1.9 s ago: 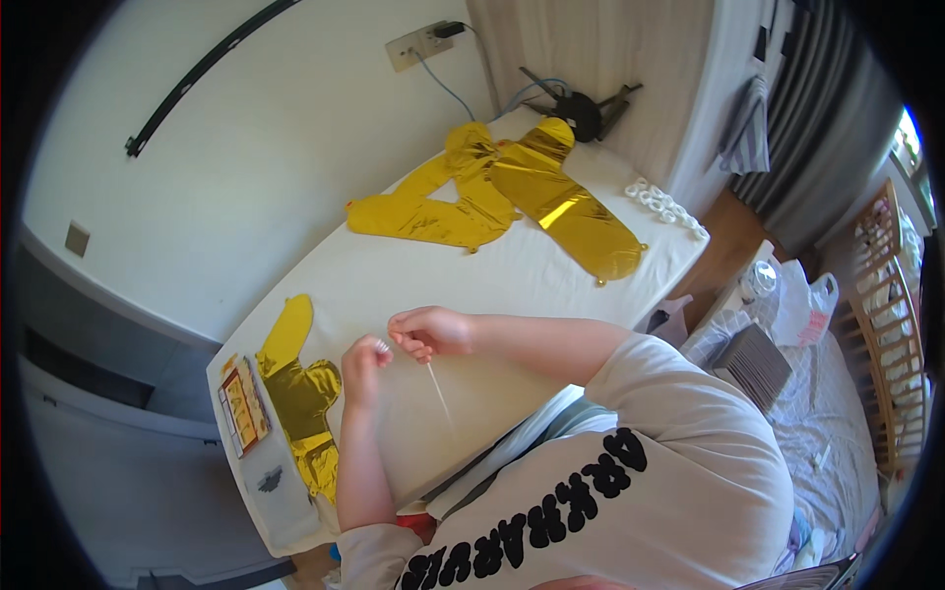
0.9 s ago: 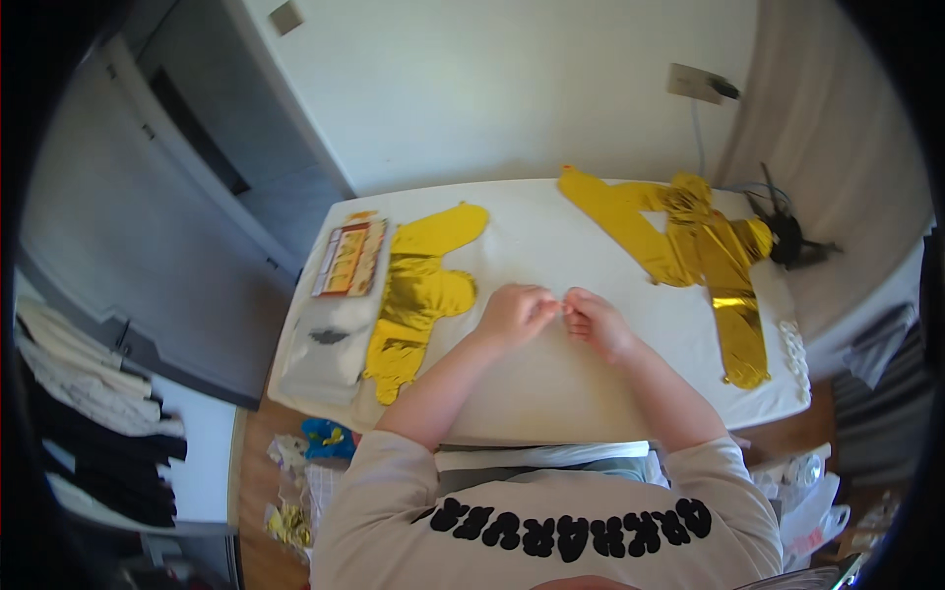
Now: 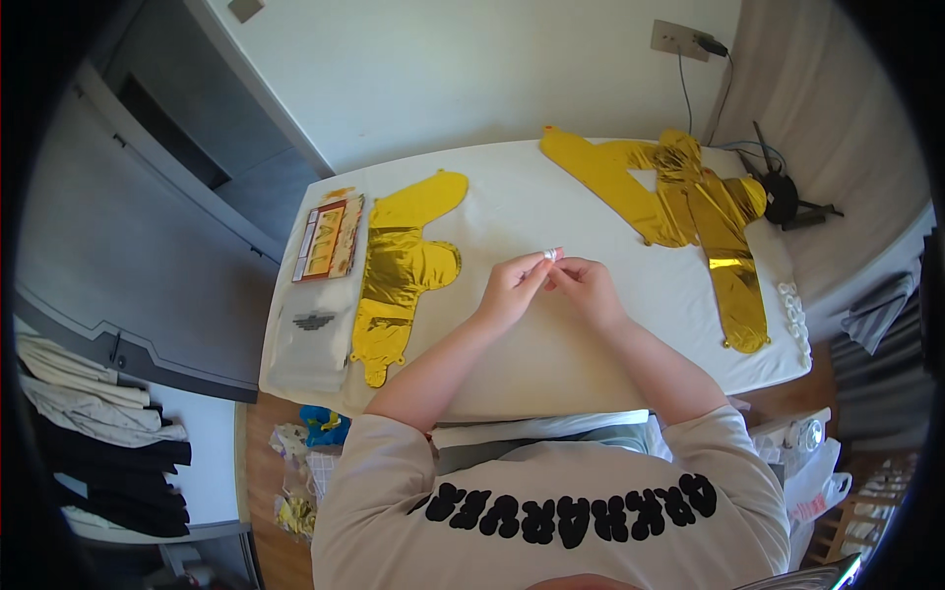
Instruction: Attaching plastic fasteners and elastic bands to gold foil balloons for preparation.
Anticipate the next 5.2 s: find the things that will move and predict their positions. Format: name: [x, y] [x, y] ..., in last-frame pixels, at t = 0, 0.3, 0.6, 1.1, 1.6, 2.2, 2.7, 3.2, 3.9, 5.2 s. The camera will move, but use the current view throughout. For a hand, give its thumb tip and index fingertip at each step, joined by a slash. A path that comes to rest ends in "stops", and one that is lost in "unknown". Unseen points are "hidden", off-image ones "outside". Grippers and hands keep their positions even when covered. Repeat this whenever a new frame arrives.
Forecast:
white elastic string: [551, 255] [551, 264] [551, 287] [566, 304] [550, 276] [559, 273] [752, 311] [803, 333] [802, 350] hidden
left hand: [546, 264]/[555, 256] [551, 275]/[557, 270] [561, 299]/[567, 298] [559, 304]/[571, 308] [552, 283]/[549, 282] [550, 271]/[541, 266] [546, 258]/[553, 266] [540, 259]/[549, 271] [543, 263]/[549, 275] [512, 428]/[510, 424]
right hand: [552, 272]/[549, 271] [567, 255]/[564, 249] [559, 290]/[566, 281] [564, 291]/[569, 299] [566, 261]/[555, 256] [571, 272]/[566, 252] [760, 311]/[765, 300] [804, 340]/[809, 332] [808, 339]/[813, 332] [568, 415]/[571, 406]

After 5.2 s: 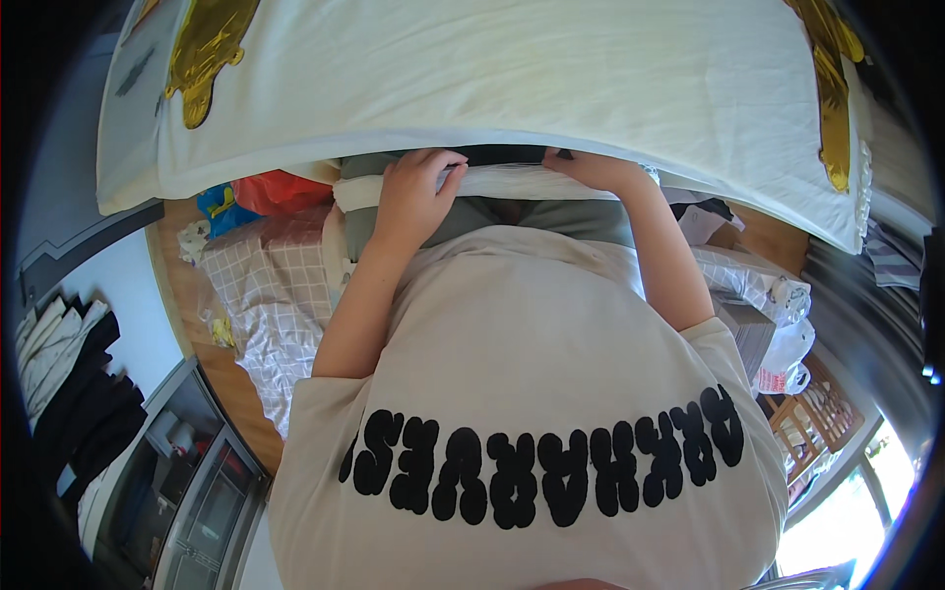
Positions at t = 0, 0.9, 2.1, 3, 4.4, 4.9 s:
white elastic string: hidden [518, 382] [509, 285] [636, 310] [548, 241] [515, 199]
left hand: [463, 169]/[460, 164] [563, 360]/[574, 329] [193, 221]/[207, 246] [243, 262]/[245, 279] [547, 237]/[550, 236] [528, 211]/[529, 220]
right hand: [551, 160]/[555, 147] [553, 408]/[563, 396] [903, 327]/[894, 343] [887, 343]/[897, 337] [560, 270]/[535, 262] [533, 254]/[519, 257]

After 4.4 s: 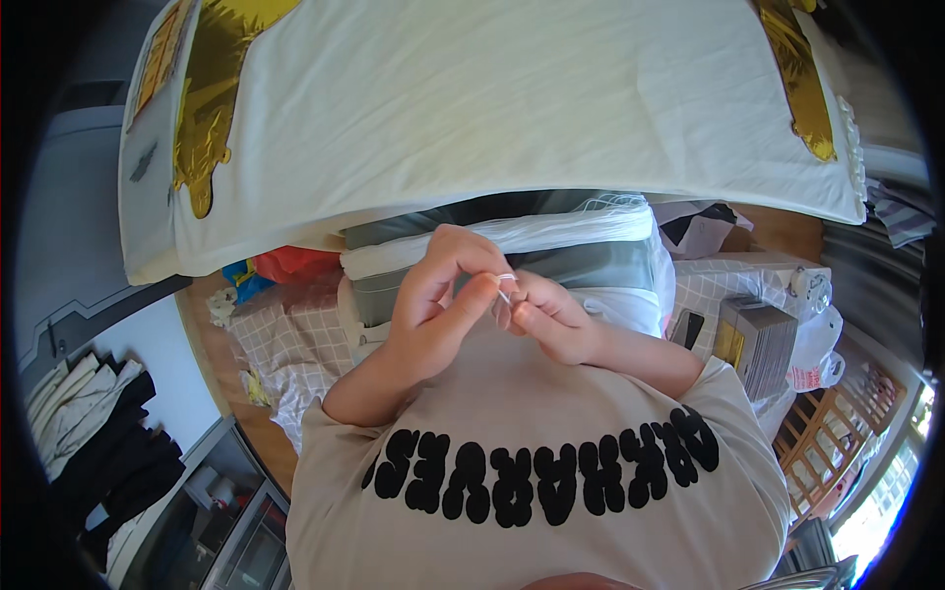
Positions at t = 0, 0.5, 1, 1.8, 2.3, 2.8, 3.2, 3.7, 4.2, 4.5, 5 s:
white elastic string: [503, 289] [471, 254] [498, 253] [476, 261] [479, 278] [464, 285] [476, 306] [512, 330] [494, 308] [490, 280] [493, 322]
left hand: [495, 287]/[499, 286] [467, 268]/[472, 275] [478, 262]/[479, 272] [442, 243]/[473, 260] [450, 285]/[474, 302] [450, 338]/[476, 284] [403, 306]/[484, 327] [421, 364]/[497, 327] [467, 358]/[488, 321] [484, 356]/[496, 305] [434, 321]/[481, 317]
right hand: [522, 314]/[501, 309] [505, 300]/[494, 305] [544, 226]/[535, 249] [502, 277]/[501, 290] [520, 263]/[516, 290] [533, 330]/[531, 350] [544, 348]/[545, 362] [547, 381]/[555, 383] [537, 350]/[554, 356] [539, 335]/[553, 348] [548, 309]/[568, 324]

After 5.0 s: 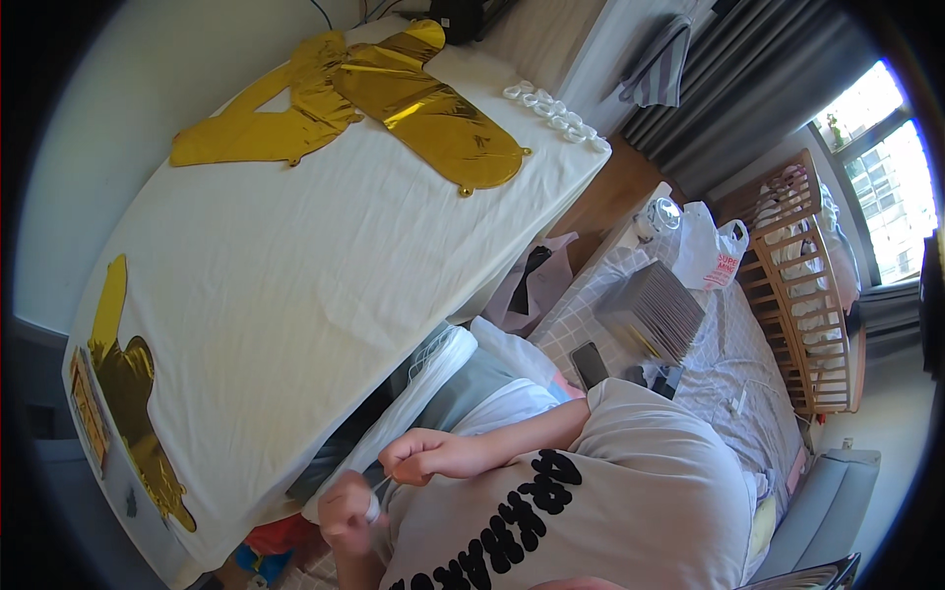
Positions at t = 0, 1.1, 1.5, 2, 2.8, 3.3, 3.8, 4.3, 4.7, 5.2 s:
white elastic string: [372, 507] [357, 483] [367, 456] [414, 436] [423, 444] [401, 465] [469, 361] [572, 146] stops
left hand: [334, 527]/[369, 507] [328, 504]/[357, 487] [364, 472]/[365, 445] [397, 458]/[396, 450] [401, 469]/[383, 466] [403, 464]/[381, 464] [429, 444]/[406, 428] [424, 446]/[413, 438] [408, 440]/[404, 439] [414, 444]/[413, 443]
right hand: [399, 478]/[424, 476] [379, 492]/[392, 493] [386, 481]/[383, 470] [381, 439]/[366, 435] [398, 457]/[395, 451] [412, 460]/[398, 456] [514, 347]/[510, 338] [585, 151]/[585, 142] [582, 149]/[581, 142] [589, 145]/[588, 139]

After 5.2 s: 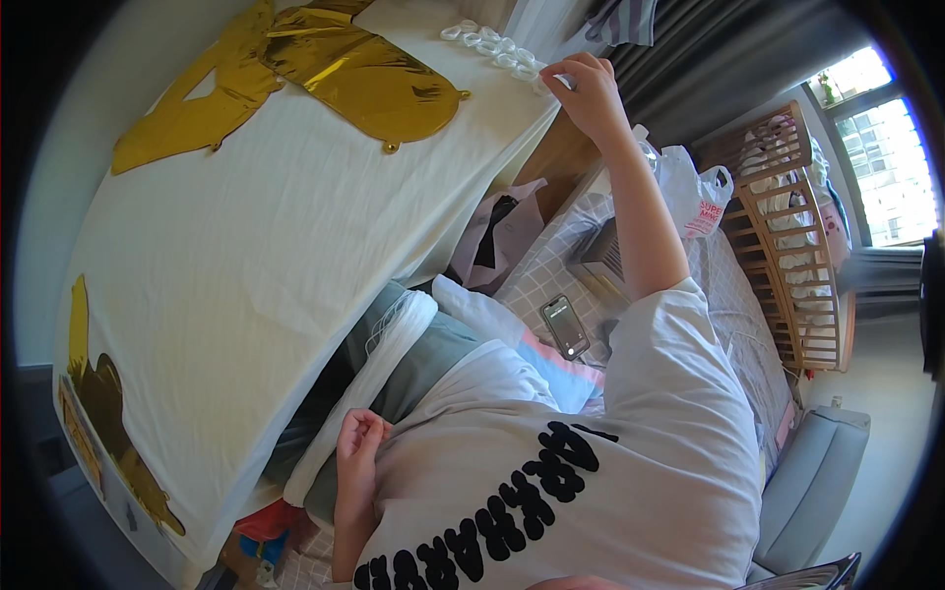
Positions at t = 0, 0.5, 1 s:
left hand: [379, 423]/[378, 421] [341, 414]/[337, 406] [309, 429]/[300, 422]
right hand: [553, 78]/[551, 72] [549, 341]/[567, 308] [561, 325]/[579, 300]

